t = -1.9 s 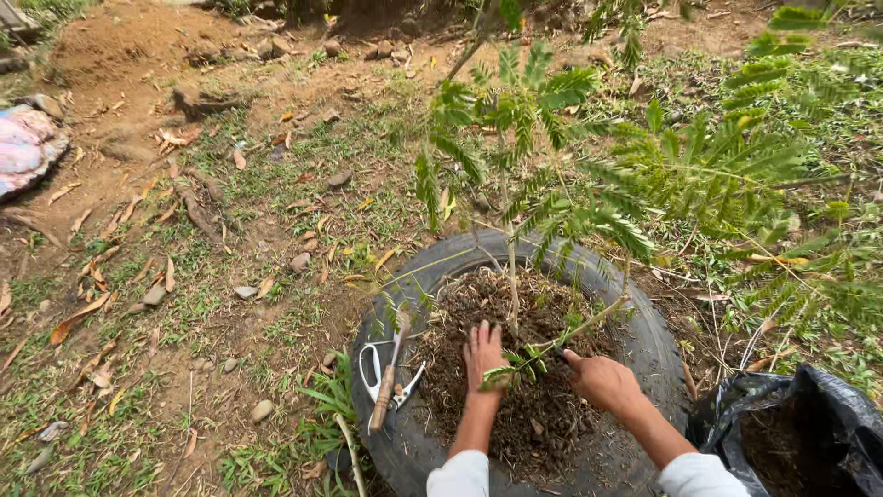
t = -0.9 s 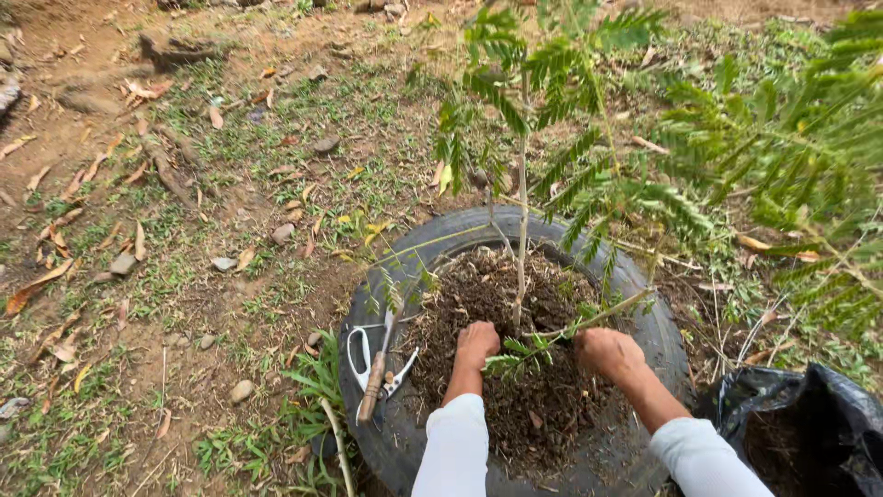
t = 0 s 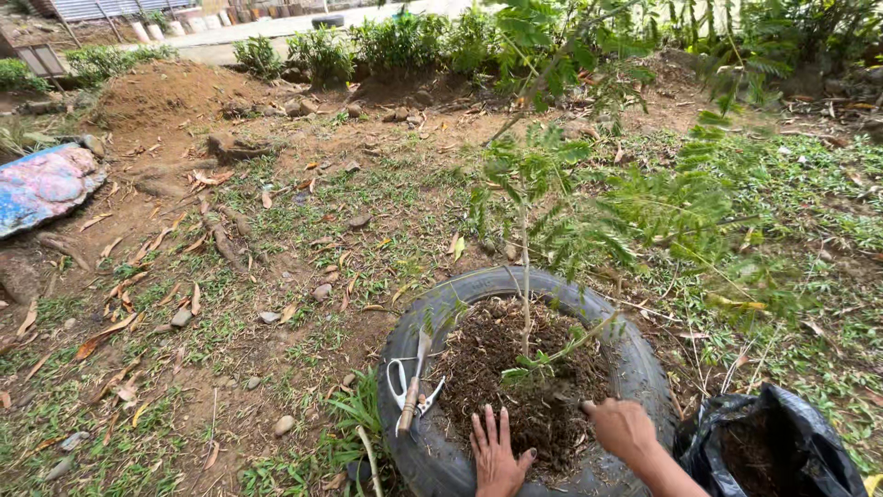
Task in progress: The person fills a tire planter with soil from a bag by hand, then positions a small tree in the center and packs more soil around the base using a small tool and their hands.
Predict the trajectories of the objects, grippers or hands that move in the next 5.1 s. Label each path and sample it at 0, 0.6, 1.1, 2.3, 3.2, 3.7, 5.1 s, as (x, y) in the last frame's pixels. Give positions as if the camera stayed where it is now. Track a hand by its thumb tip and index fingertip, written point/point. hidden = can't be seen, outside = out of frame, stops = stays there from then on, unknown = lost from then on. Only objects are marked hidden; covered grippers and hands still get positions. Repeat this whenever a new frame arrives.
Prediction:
small dark-bladed digging knife: (575, 405) (529, 392) (536, 406) (511, 406) (496, 364) (526, 392) (548, 384)
right hand: (602, 410)/(586, 406) (546, 407)/(535, 388) (561, 428)/(544, 402) (513, 418)/(516, 398) (490, 383)/(508, 365) (547, 413)/(541, 398) (570, 395)/(575, 394)

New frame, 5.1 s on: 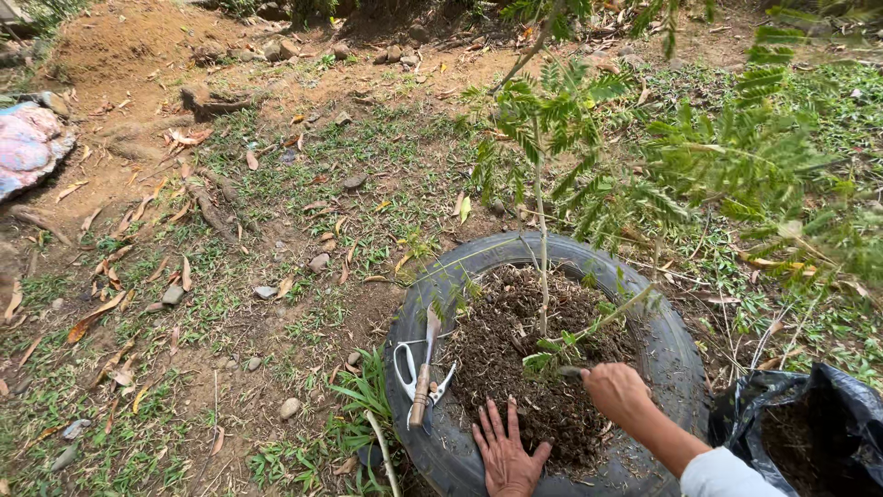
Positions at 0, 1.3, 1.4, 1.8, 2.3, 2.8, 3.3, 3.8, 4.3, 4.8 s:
small dark-bladed digging knife: (570, 371) (585, 357) (592, 361) (606, 354) (582, 342) (574, 345) (586, 349) (583, 351) (597, 360) (604, 357)
left hand: (553, 445)/(507, 403) (551, 439)/(506, 401) (549, 440)/(504, 401) (524, 394)/(491, 366) (551, 353)/(531, 317) (538, 355)/(532, 333) (565, 344)/(524, 314) (549, 343)/(529, 326) (550, 353)/(506, 327) (536, 380)/(521, 355)
right hand: (595, 384)/(599, 382) (603, 380)/(604, 369) (610, 382)/(605, 366) (615, 372)/(610, 350) (598, 355)/(592, 348) (605, 380)/(588, 352) (600, 361)/(593, 341) (598, 380)/(591, 353) (610, 379)/(606, 358) (624, 372)/(628, 366)

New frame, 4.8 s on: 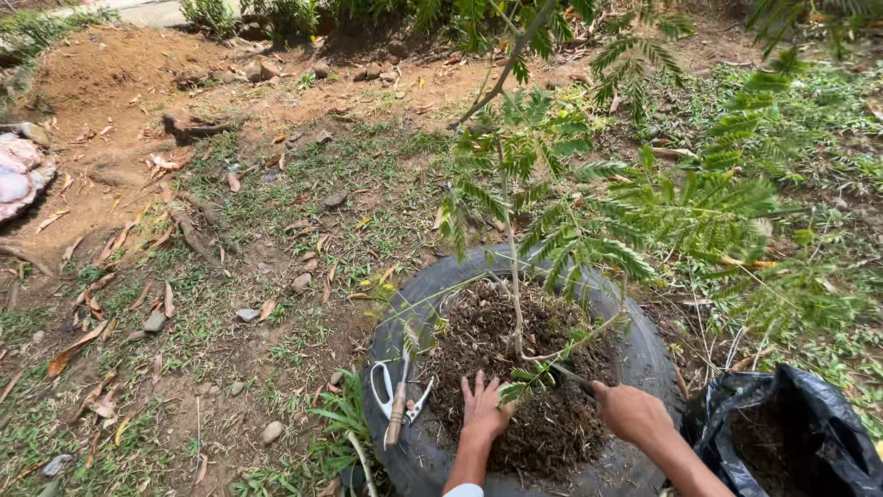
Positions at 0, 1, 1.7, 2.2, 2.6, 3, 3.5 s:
small dark-bladed digging knife: (579, 381) (484, 382) (504, 385) (507, 404) (511, 392) (483, 366) (512, 395)
left hand: (515, 404)/(501, 378) (503, 447)/(454, 420) stops
right hand: (598, 396)/(604, 389) (490, 409)/(493, 391) (541, 412)/(540, 409) (542, 429)/(523, 402) (531, 427)/(527, 403) (479, 383)/(488, 371) (550, 428)/(538, 410)

